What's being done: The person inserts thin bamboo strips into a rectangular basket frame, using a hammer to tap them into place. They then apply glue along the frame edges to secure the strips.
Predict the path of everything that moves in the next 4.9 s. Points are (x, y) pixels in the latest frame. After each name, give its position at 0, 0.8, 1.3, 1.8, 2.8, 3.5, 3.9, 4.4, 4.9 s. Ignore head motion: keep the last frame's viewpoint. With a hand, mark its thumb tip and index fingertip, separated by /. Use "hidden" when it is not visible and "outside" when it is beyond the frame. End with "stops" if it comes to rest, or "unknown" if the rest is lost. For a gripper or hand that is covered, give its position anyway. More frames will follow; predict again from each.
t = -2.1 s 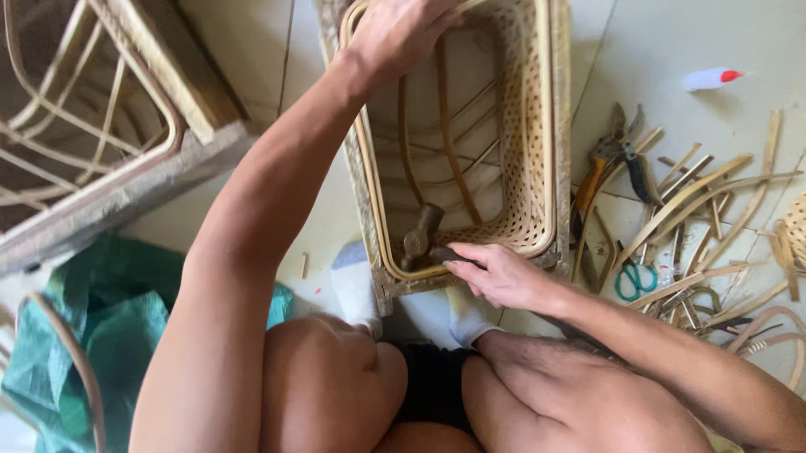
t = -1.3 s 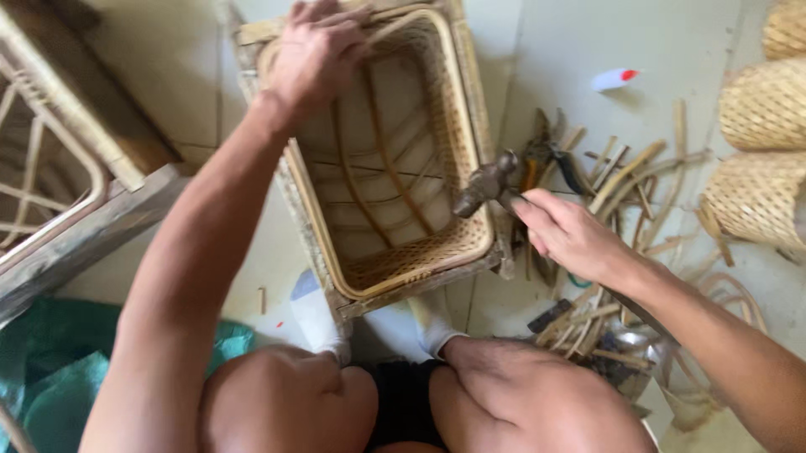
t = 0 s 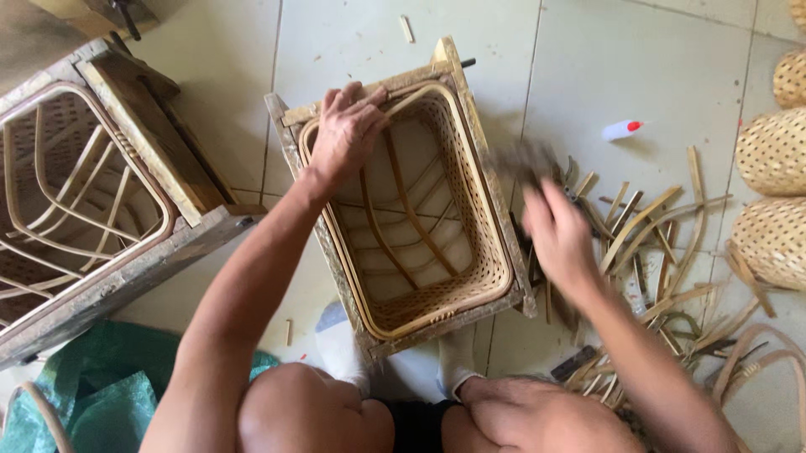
hammer: (554, 226) (371, 139) (615, 253) (516, 367) hidden (511, 365) stops
left hand: (387, 114)/(382, 120) (378, 131)/(375, 95) (372, 135)/(373, 130) (380, 126)/(373, 124) (372, 128)/(366, 126) (374, 118)/(370, 116) (375, 122)/(374, 88) (378, 118)/(376, 93) (377, 108)/(377, 88)
right hand: (535, 206)/(528, 205) (284, 130)/(295, 118) (600, 233)/(586, 242) (547, 368)/(550, 365) (308, 238)/(316, 219) (322, 226)/(301, 209) (490, 168)/(452, 158) (480, 173)/(453, 159) (477, 172)/(458, 158)

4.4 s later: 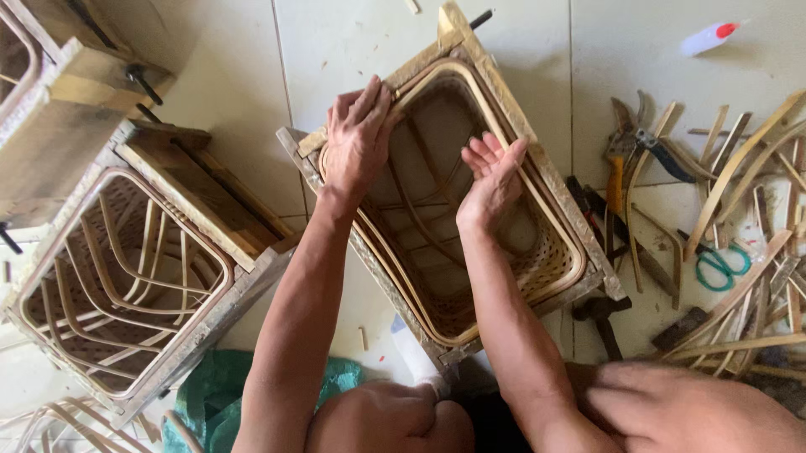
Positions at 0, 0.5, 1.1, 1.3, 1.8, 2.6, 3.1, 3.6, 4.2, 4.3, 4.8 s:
woven basket in rectangular wooden frame: (450, 201) (444, 203) (451, 206) (454, 204) (460, 215) (453, 205) (445, 204) (447, 200) (459, 201) (459, 199) (471, 213)
curved bamboo strip: (734, 161) (734, 161) (734, 161) (734, 161) (737, 189) (548, 174) (538, 173) (510, 176) (512, 175) (516, 175) (516, 153)
left hand: (396, 114)/(387, 87) (392, 103)/(387, 82) (406, 110)/(411, 101) (407, 113)/(408, 103) (417, 114)/(419, 96) (408, 115)/(409, 95) (406, 115)/(408, 96) (401, 113)/(412, 79) (399, 119)/(425, 90) (396, 118)/(427, 86) (415, 145)/(374, 141)
right hand: (523, 146)/(492, 133) (520, 144)/(498, 129) (696, 66)/(727, 78) (783, 159)/(780, 166) (780, 153)/(790, 152) (499, 75)/(477, 58) (483, 88)/(470, 68) (432, 114)/(422, 98) (440, 122)/(433, 106) (439, 125)/(433, 113) (586, 301)/(588, 315)

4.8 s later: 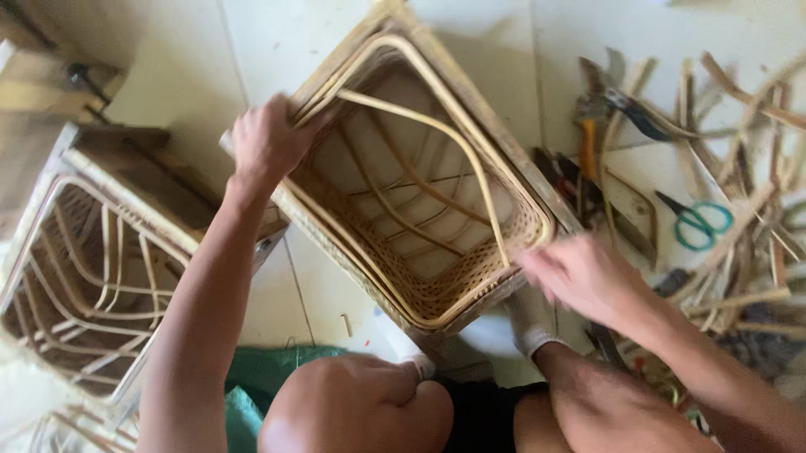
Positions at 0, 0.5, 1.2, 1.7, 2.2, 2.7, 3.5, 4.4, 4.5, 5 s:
hammer: (578, 304) (578, 304) (752, 220) (390, 262) (395, 257) (380, 263) (411, 115) (379, 194) (380, 188) (388, 278)
woven basket in rectangular wooden frame: (405, 182) (408, 171) (435, 178) (451, 174) (446, 174) (439, 175) (428, 186) (428, 181) (428, 186) (439, 174)
left hand: (331, 118)/(291, 119) (325, 171)/(296, 183) (323, 200)/(298, 212) (329, 199)/(298, 210) (325, 197)/(298, 208) (320, 191)/(293, 205) (308, 165)/(291, 153) (307, 207)/(290, 208) (307, 204)/(290, 206) (332, 171)/(308, 158)
right hand: (519, 260)/(526, 274) (621, 236)/(616, 224) (755, 186)/(700, 204) (387, 209)/(356, 230) (377, 199)/(356, 227) (355, 198)/(338, 229) (353, 87)/(351, 92) (287, 197)/(298, 185) (298, 188)/(308, 186) (303, 278)/(294, 249)

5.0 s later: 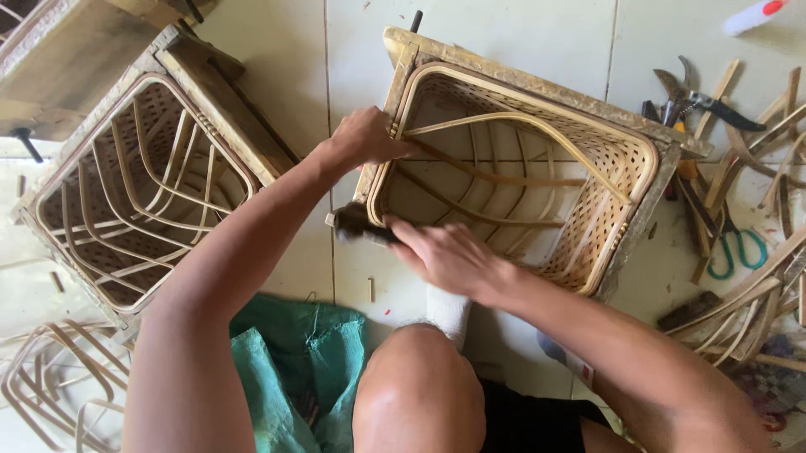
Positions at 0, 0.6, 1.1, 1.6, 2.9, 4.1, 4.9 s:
hammer: (453, 271) (601, 291) (707, 362) (706, 359) (671, 302) (552, 67) (703, 303)
left hand: (411, 158)/(387, 140) (427, 172)/(404, 103) (486, 304)/(487, 263) (494, 312)/(506, 268) (546, 103)/(550, 99) (528, 121)/(543, 95) (543, 110)/(549, 102)
right hand: (395, 251)/(388, 221) (550, 275)/(546, 239) (668, 327)/(661, 316) (696, 337)/(682, 335) (660, 293)/(659, 285) (479, 63)/(491, 79) (690, 284)/(701, 273)

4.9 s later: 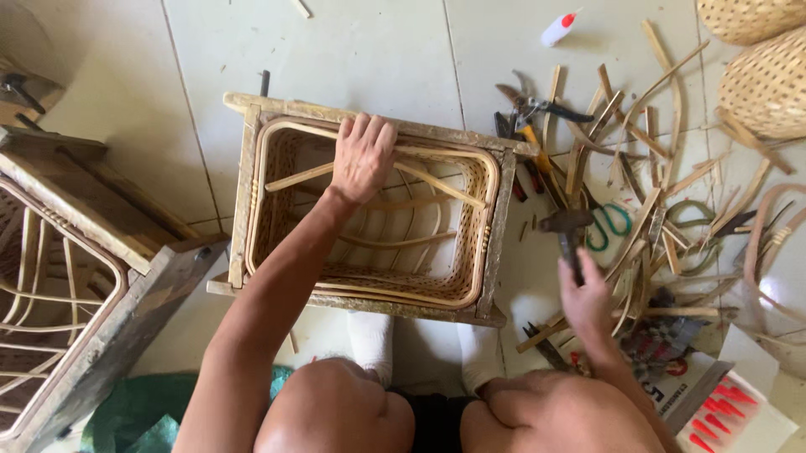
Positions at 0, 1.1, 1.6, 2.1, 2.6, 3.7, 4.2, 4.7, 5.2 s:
hammer: (578, 277) (547, 255) (547, 255) (547, 255) (547, 255) (546, 281) (517, 187) (342, 145) (344, 137)
left hand: (391, 140)/(390, 133) (392, 146)/(389, 139) (353, 117)/(351, 130) (360, 146)/(360, 146) (433, 111)/(397, 125) (435, 152)/(396, 117) (430, 155)/(397, 105) (329, 111)/(373, 115) (331, 101)/(384, 104)
right hand: (565, 262)/(573, 250) (421, 129)/(410, 144) (423, 130)/(414, 139) (422, 135)/(414, 145) (419, 133)/(408, 140) (529, 275)/(542, 268) (488, 177)/(484, 175) (286, 139)/(290, 136) (285, 144)/(299, 141)

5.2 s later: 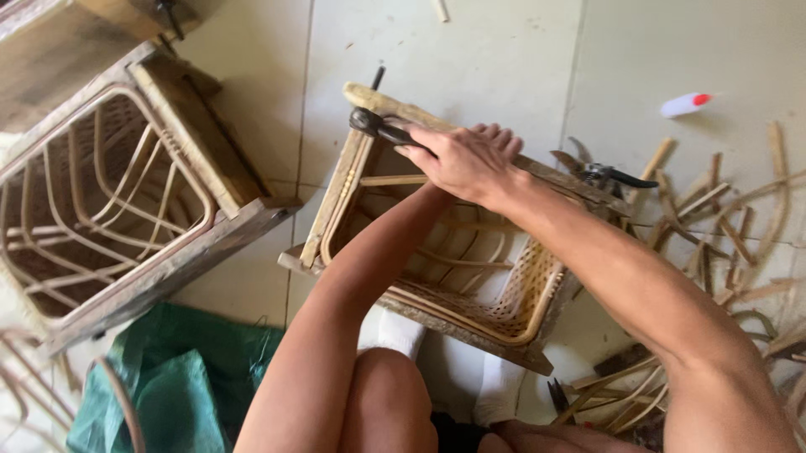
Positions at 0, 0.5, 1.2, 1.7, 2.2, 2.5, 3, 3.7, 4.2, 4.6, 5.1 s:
hammer: (466, 164) (688, 279) (644, 317) (572, 367) (556, 353) stops
woven basket in rectangular wooden frame: (451, 233) (426, 222) (429, 223) (426, 220) (432, 223) (440, 215) (431, 217) (434, 216) (440, 217) (441, 219) (422, 229)
thin curved bamboo strip: hidden hidden hidden hidden hidden hidden (781, 278) (470, 214) (458, 220) (441, 207) (432, 215)
left hand: (447, 122)/(494, 138) (536, 195)/(524, 153) (527, 174)/(523, 157) (549, 202)/(545, 159) (377, 213)/(367, 186) (327, 225)/(286, 194) (325, 202)/(309, 189) (329, 205)/(306, 182) (326, 205)/(311, 176) (327, 210)/(335, 186) (322, 221)/(296, 183)
right hand: (405, 153)/(412, 152) (658, 240)/(645, 235) (620, 283)/(615, 269) (555, 351)/(568, 345) (686, 277)/(679, 275) (673, 251)/(676, 228) (796, 216)/(802, 198) (354, 155)/(343, 140) (347, 194)/(336, 181) (348, 206)/(340, 200) (590, 118)/(593, 124)

